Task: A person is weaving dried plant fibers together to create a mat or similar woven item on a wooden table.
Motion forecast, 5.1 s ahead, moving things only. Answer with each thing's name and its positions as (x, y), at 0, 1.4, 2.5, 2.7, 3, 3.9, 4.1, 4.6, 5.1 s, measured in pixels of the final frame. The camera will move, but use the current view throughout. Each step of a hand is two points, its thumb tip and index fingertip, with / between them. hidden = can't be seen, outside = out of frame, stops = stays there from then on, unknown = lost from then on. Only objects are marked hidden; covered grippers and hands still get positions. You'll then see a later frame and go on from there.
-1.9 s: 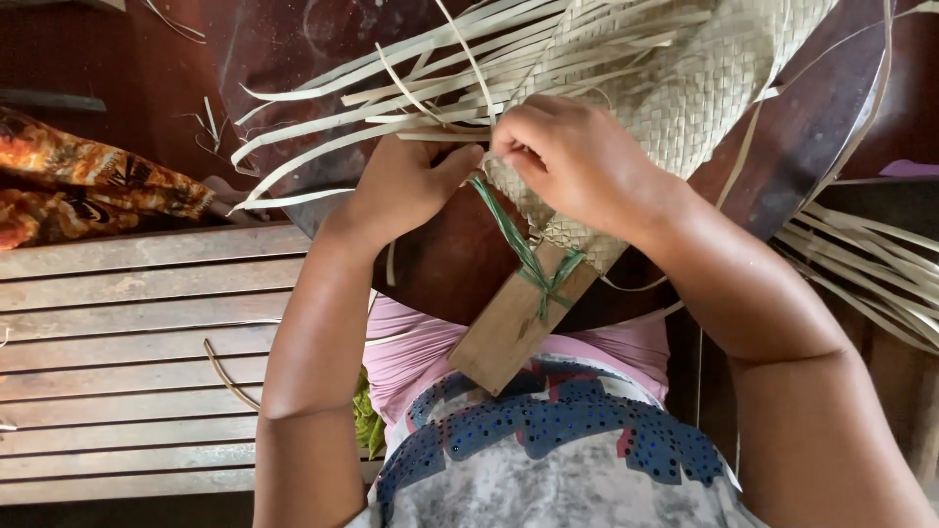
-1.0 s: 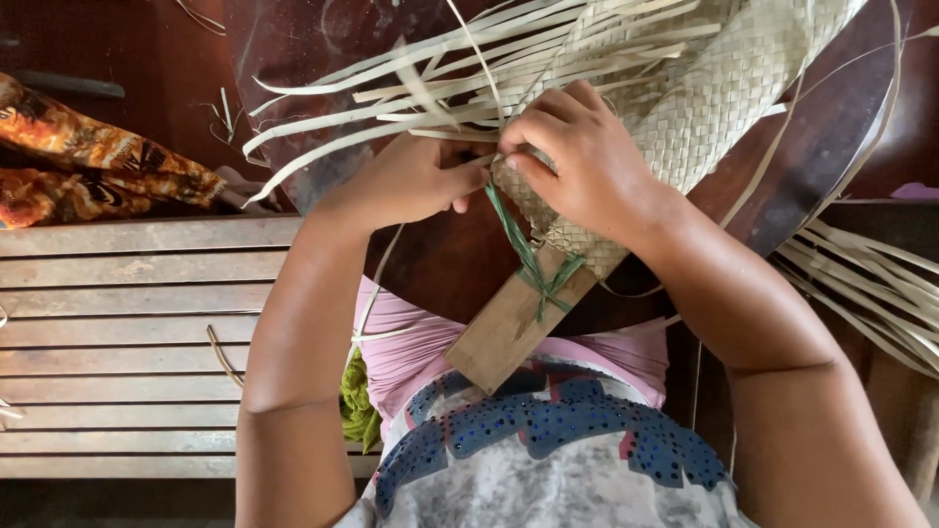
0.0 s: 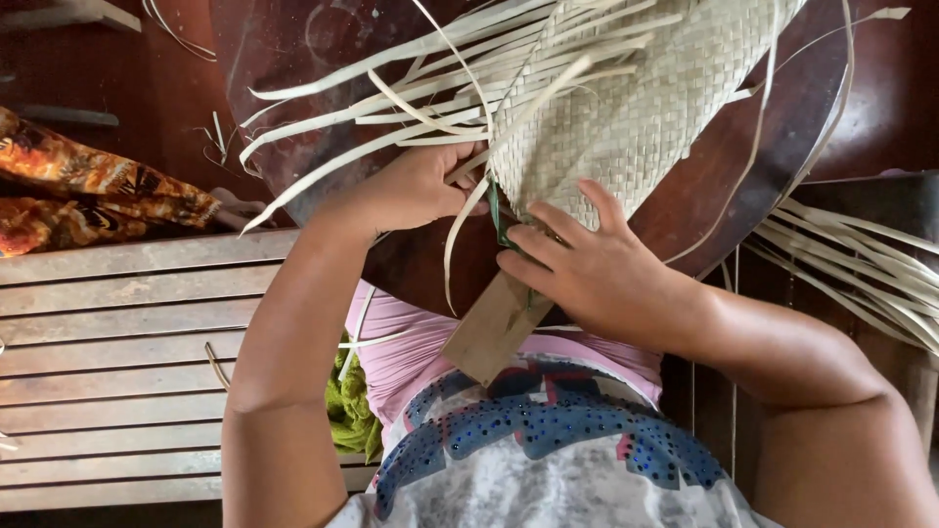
left hand: (493, 209)/(509, 167) (116, 127)/(109, 99) (445, 178)/(436, 188) (475, 166)/(465, 161) (428, 125)/(450, 134) (485, 176)/(469, 196) (484, 176)/(468, 199) (486, 178)/(473, 203) (477, 183)/(482, 189)
right hand: (554, 272)/(507, 258) (574, 278)/(515, 259) (482, 170)/(492, 169) (469, 184)/(487, 167) (481, 166)/(491, 166) (480, 158)/(475, 145) (481, 155)/(474, 147) (488, 165)/(503, 163) (494, 166)/(486, 160)

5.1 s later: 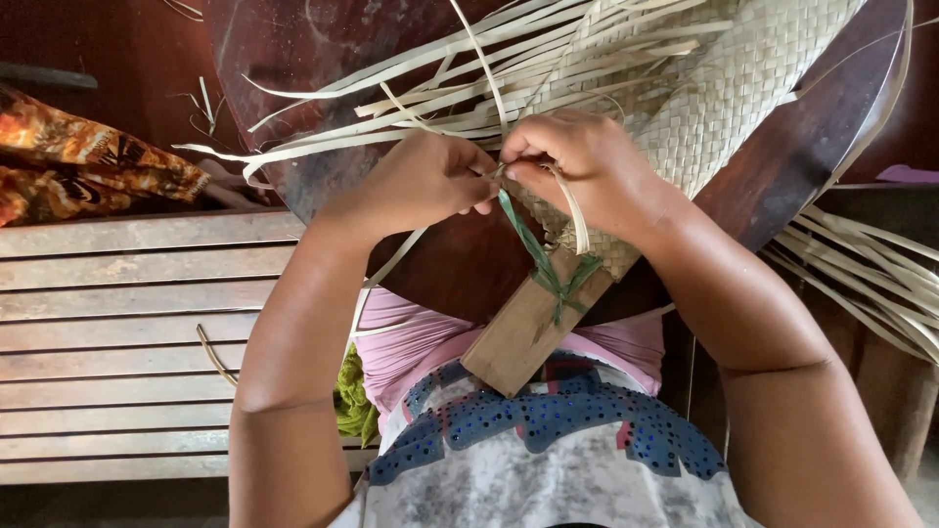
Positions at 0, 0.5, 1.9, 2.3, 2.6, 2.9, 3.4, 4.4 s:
right hand: (517, 169)/(509, 162) (507, 165)/(503, 162) (531, 172)/(539, 186) (534, 176)/(532, 184) (574, 152)/(565, 157) (635, 100)/(631, 117) (522, 172)/(529, 168) (509, 165)/(503, 158)

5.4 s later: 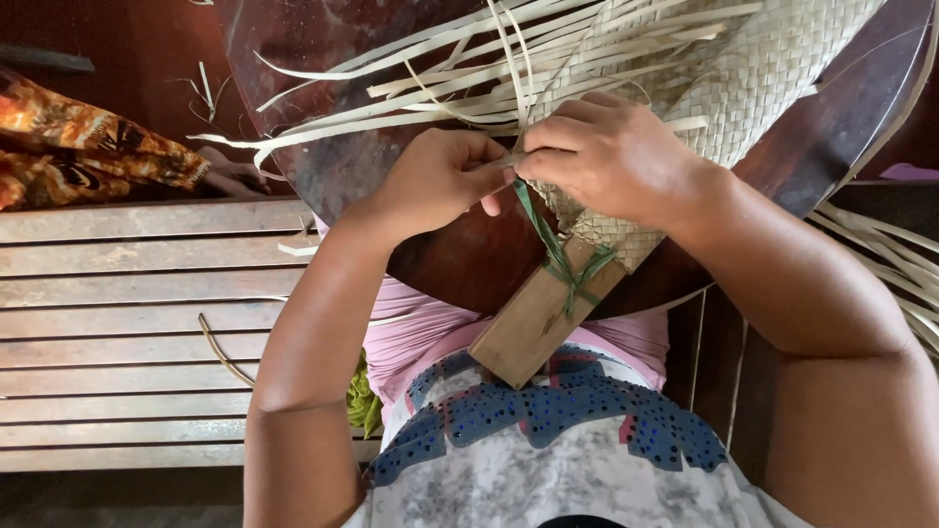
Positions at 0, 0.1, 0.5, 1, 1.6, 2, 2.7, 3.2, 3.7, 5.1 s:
woven fiber mat with loose strips: (678, 88) (681, 89) (683, 89) (685, 89) (681, 88) (678, 89) (671, 91) (685, 93) (681, 92) (688, 121)
left hand: (515, 168)/(512, 191) (516, 167)/(516, 190) (512, 162)/(512, 187) (510, 168)/(511, 188) (506, 172)/(510, 187) (500, 182)/(510, 194) (509, 168)/(507, 189) (510, 166)/(507, 190) (512, 164)/(513, 186) (532, 155)/(522, 102)
right hand: (528, 159)/(522, 164) (529, 161)/(517, 164) (549, 165)/(551, 151) (589, 153)/(591, 158) (539, 178)/(523, 172) (509, 168)/(498, 169) (633, 154)/(618, 152) (542, 166)/(550, 151) (524, 166)/(543, 161) (596, 64)/(598, 81)

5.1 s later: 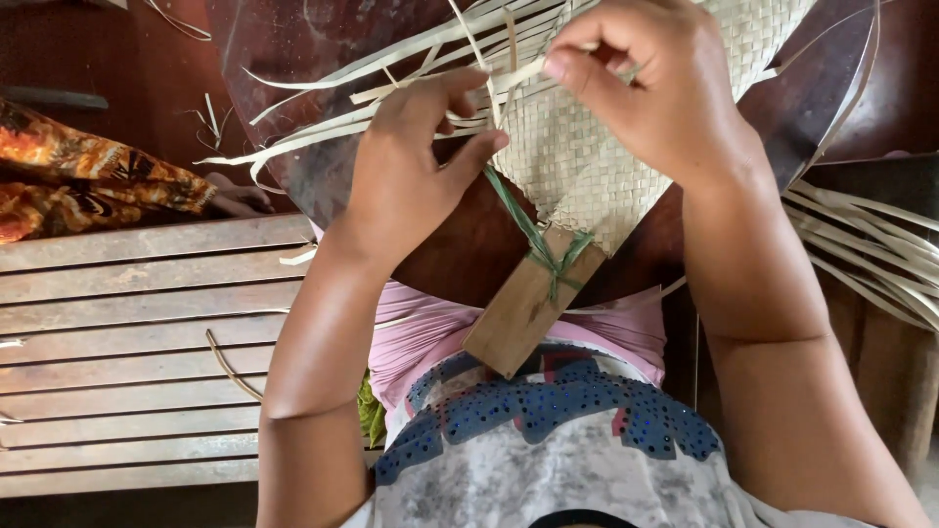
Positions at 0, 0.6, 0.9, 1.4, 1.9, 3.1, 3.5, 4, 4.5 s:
woven fiber mat with loose strips: (638, 95) (639, 86) (647, 76) (648, 73) (646, 72) (649, 72) (652, 72) (649, 65) (640, 66)
left hand: (500, 140)/(485, 90) (496, 111)/(500, 79) (499, 127)/(498, 114) (516, 139)/(503, 144) (506, 149)/(496, 160) (518, 165)/(509, 177) (517, 172)/(530, 174) (524, 166)/(538, 163) (514, 150)/(525, 144)
right hand: (547, 48)/(553, 66) (513, 103)/(518, 104) (517, 104)/(522, 106) (535, 136)/(545, 140) (540, 137)/(550, 147) (541, 156)/(554, 170) (542, 163)/(547, 175) (553, 159)/(553, 175) (529, 199)/(541, 204)

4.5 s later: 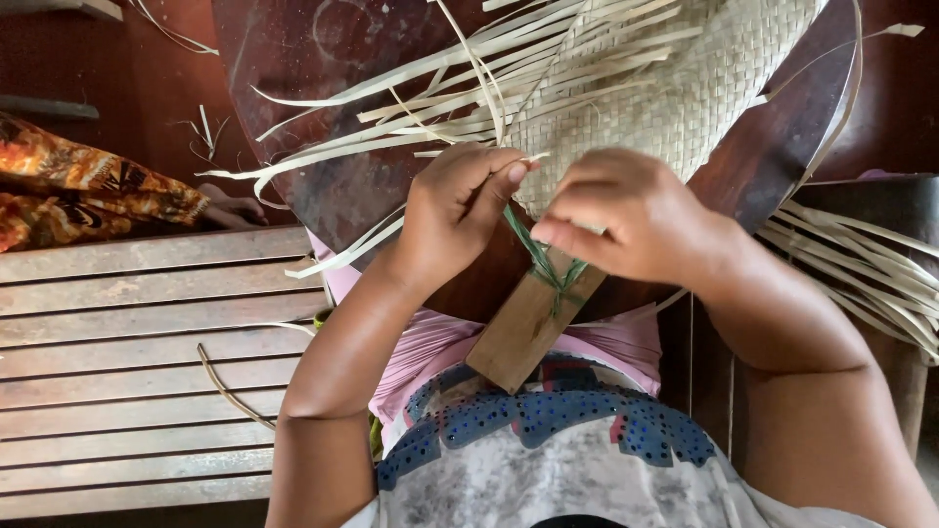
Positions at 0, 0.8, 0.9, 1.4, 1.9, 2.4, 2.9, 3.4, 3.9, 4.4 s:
left hand: (521, 172)/(531, 166) (523, 188)/(532, 178) (528, 187)/(532, 181) (537, 190)/(536, 182) (540, 196)/(527, 217) (512, 183)/(519, 183) (478, 204)/(469, 201) (463, 182)/(452, 198) (464, 186)/(453, 191) (466, 183)/(469, 186)
right hand: (535, 218)/(545, 223) (554, 167)/(551, 170) (554, 165)/(554, 171) (560, 167)/(559, 174) (556, 201)/(570, 208) (540, 154)/(544, 164) (510, 157)/(513, 159) (517, 147)/(515, 140) (501, 156)/(505, 144) (504, 153)/(512, 142)

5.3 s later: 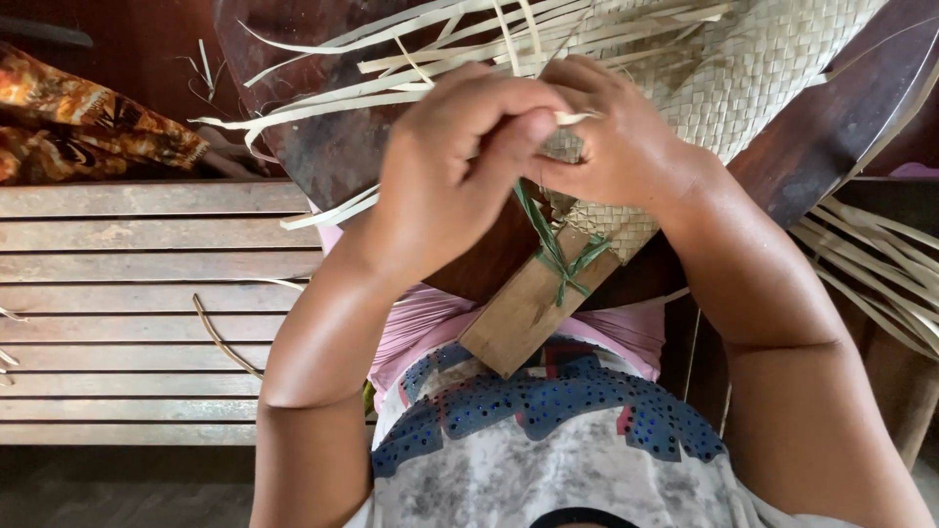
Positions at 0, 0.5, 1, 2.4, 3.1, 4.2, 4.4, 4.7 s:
left hand: (546, 117)/(555, 113) (498, 158)/(489, 152) (509, 151)/(508, 165) (508, 140)/(506, 171) (507, 145)/(507, 168) (485, 149)/(479, 133) (493, 143)/(496, 124) (494, 204)/(510, 192)
right hand: (517, 136)/(520, 113) (525, 140)/(540, 131) (534, 135)/(529, 143) (536, 142)/(535, 152) (538, 143)/(539, 148) (533, 143)/(498, 116) (543, 138)/(519, 139) (551, 142)/(523, 143)

